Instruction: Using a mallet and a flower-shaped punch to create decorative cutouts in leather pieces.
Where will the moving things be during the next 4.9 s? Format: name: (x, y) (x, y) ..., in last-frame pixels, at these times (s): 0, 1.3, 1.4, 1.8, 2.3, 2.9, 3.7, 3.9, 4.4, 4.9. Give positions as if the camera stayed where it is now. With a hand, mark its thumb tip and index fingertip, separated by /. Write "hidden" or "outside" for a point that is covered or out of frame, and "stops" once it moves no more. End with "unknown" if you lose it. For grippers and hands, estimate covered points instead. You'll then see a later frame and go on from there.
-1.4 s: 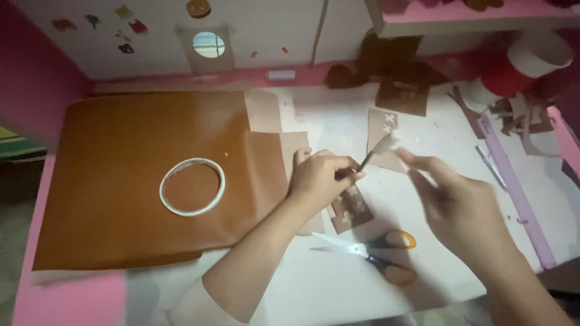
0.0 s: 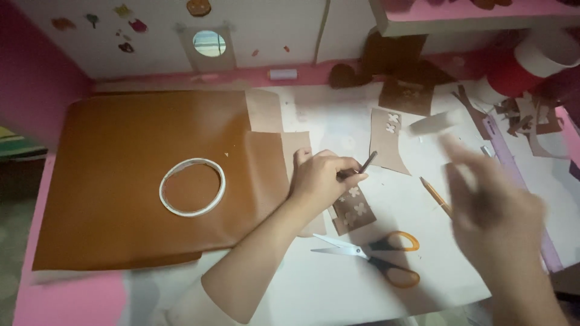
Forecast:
small white mallet: (444, 136) (406, 126) (410, 125) (440, 129) (429, 137) (428, 138) (427, 135) (422, 129) (378, 128) (419, 162)
slim metal punch: (366, 164) (373, 170) (376, 169) (384, 168) (386, 172) (385, 172) (385, 173) (384, 169) (362, 176) (372, 169)
left hand: (365, 177)/(358, 178) (346, 187)/(348, 172) (345, 188)/(343, 180) (348, 188)/(346, 182) (346, 185)/(346, 180) (353, 183)/(348, 179) (353, 183)/(348, 180) (354, 183)/(349, 181) (364, 183)/(362, 180) (368, 185)/(361, 185)
right hand: (455, 173)/(450, 148) (361, 160)/(391, 155) (365, 163)/(397, 155) (379, 158)/(416, 149) (373, 158)/(403, 153) (380, 163)/(410, 157) (381, 165)/(409, 159) (378, 161)/(405, 159) (369, 167)/(387, 152) (436, 185)/(437, 157)

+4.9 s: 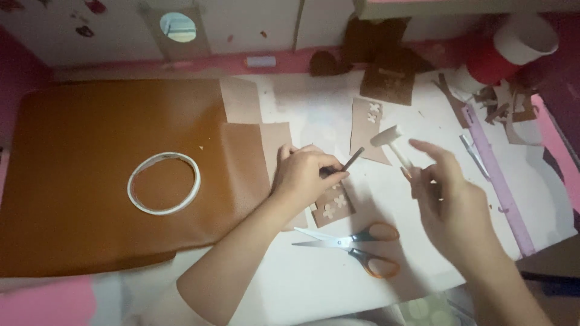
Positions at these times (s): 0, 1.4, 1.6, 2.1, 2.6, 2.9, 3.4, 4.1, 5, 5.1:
small white mallet: (396, 152) (379, 150) (378, 151) (376, 149) (376, 159) (384, 157) (384, 155) (452, 134) (386, 153) (428, 137)
right hand: (413, 175)/(414, 147) (401, 182)/(388, 164) (402, 187)/(390, 166) (399, 180)/(388, 163) (393, 196)/(381, 175) (397, 191)/(388, 168) (401, 187)/(404, 183) (456, 173)/(455, 163) (409, 185)/(408, 188) (437, 170)/(433, 153)

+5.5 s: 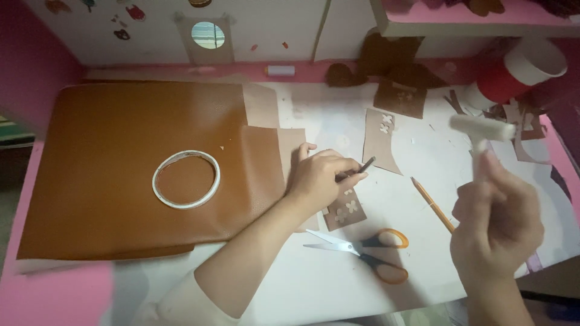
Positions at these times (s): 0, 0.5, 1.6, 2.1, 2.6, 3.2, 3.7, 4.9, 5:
small white mallet: (479, 145) (419, 156) (416, 145) (402, 153) (424, 140) (427, 137) (414, 142) (390, 142) (395, 141)
slim metal punch: (364, 167) (365, 168) (363, 165) (362, 166) (364, 172) (385, 165) (382, 167) (358, 174) (355, 178)
left hand: (364, 176)/(357, 178) (365, 176)/(360, 179) (360, 174)/(358, 170) (363, 171)/(361, 169) (359, 176)/(358, 173) (350, 186)/(340, 185) (348, 186)/(342, 184) (350, 184)/(352, 182) (358, 185)/(354, 184)
right hand: (485, 180)/(489, 160) (433, 188)/(430, 172) (394, 170)/(402, 181) (389, 166)/(374, 169) (361, 180)/(402, 172) (378, 162)/(406, 164) (369, 169)/(397, 169) (359, 174)/(384, 176) (365, 178)/(395, 178)

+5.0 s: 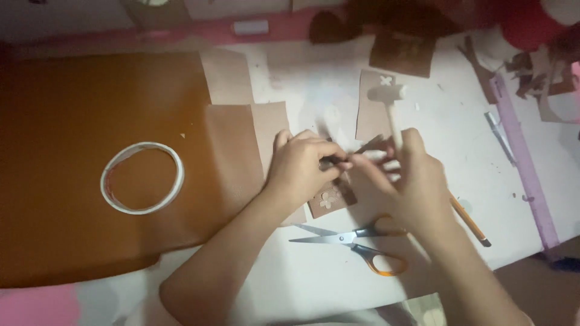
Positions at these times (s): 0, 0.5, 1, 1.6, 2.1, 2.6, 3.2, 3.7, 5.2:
small white mallet: (391, 113) (402, 140) (397, 146) (392, 141) (394, 144) (388, 147) (418, 127) (427, 129) (382, 142)
slim metal punch: (344, 158) (359, 152) (359, 149) (357, 152) stops
right hand: (355, 160)/(392, 159) (428, 179)/(414, 148) (427, 185)/(409, 158) (420, 185)/(403, 155) (426, 184)/(410, 164) (416, 193)/(399, 164) (439, 179)/(430, 159) (452, 179)/(442, 149) (414, 184)/(395, 154)

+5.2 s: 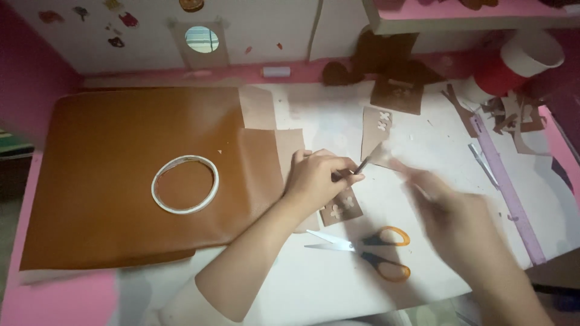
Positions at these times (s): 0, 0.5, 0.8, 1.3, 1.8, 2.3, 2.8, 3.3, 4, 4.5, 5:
small white mallet: (384, 158) (382, 157) (392, 154) (398, 151) (412, 146) (390, 158) (397, 150) (388, 150) (405, 138) (425, 143) (418, 142)
slim metal punch: (360, 168) (359, 167) (361, 166) (361, 166) (361, 166) (360, 169) (357, 164) (360, 164) (361, 175) (386, 170) (381, 168)
left hand: (362, 179)/(356, 177) (360, 178)/(355, 176) (362, 179)/(355, 179) (361, 178)/(355, 175) (362, 179)/(351, 180) (362, 180)/(355, 176) (359, 174)/(356, 169) (359, 175)/(357, 171) (345, 190)/(349, 180) (351, 192)/(345, 180) (351, 192)/(344, 180)
right hand: (412, 191)/(395, 169) (407, 192)/(390, 166) (421, 188)/(406, 170) (424, 188)/(412, 174) (441, 187)/(431, 165) (416, 189)/(410, 180) (371, 163)/(365, 176) (366, 175)/(365, 176) (364, 168)/(397, 173) (377, 172)/(408, 170) (371, 169)/(401, 171)

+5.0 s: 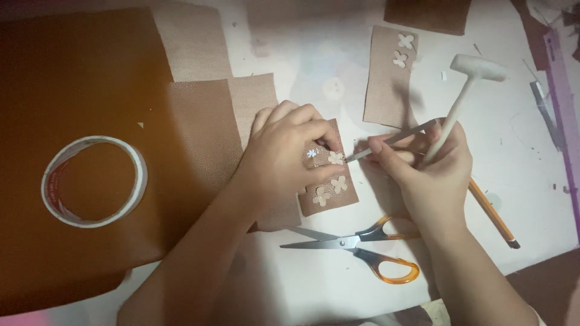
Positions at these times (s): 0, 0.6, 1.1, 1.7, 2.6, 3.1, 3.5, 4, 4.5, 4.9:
small white mallet: (461, 98) (461, 98) (464, 99) (408, 108) (541, 144) (413, 157) (407, 154) (408, 148) (541, 125) (408, 148)
slim metal punch: (391, 140) (390, 140) (395, 141) (352, 152) (361, 149) (358, 150) (358, 149) (357, 145) (360, 144) (359, 149)
left hand: (344, 174)/(333, 157) (343, 172)/(333, 156) (345, 172)/(334, 157) (347, 161)/(344, 152) (352, 172)/(344, 168) (350, 172)/(343, 169) (357, 171)/(349, 168) (356, 168)/(344, 166) (357, 168)/(344, 163) (359, 173)/(350, 167)
right hand: (375, 142)/(424, 146) (374, 143)/(423, 147) (370, 148)/(418, 147) (354, 158)/(390, 154) (544, 215)/(557, 171) (446, 220)/(427, 189) (441, 219)/(420, 177) (441, 212)/(421, 163) (537, 206)/(558, 158) (440, 211)/(420, 170)

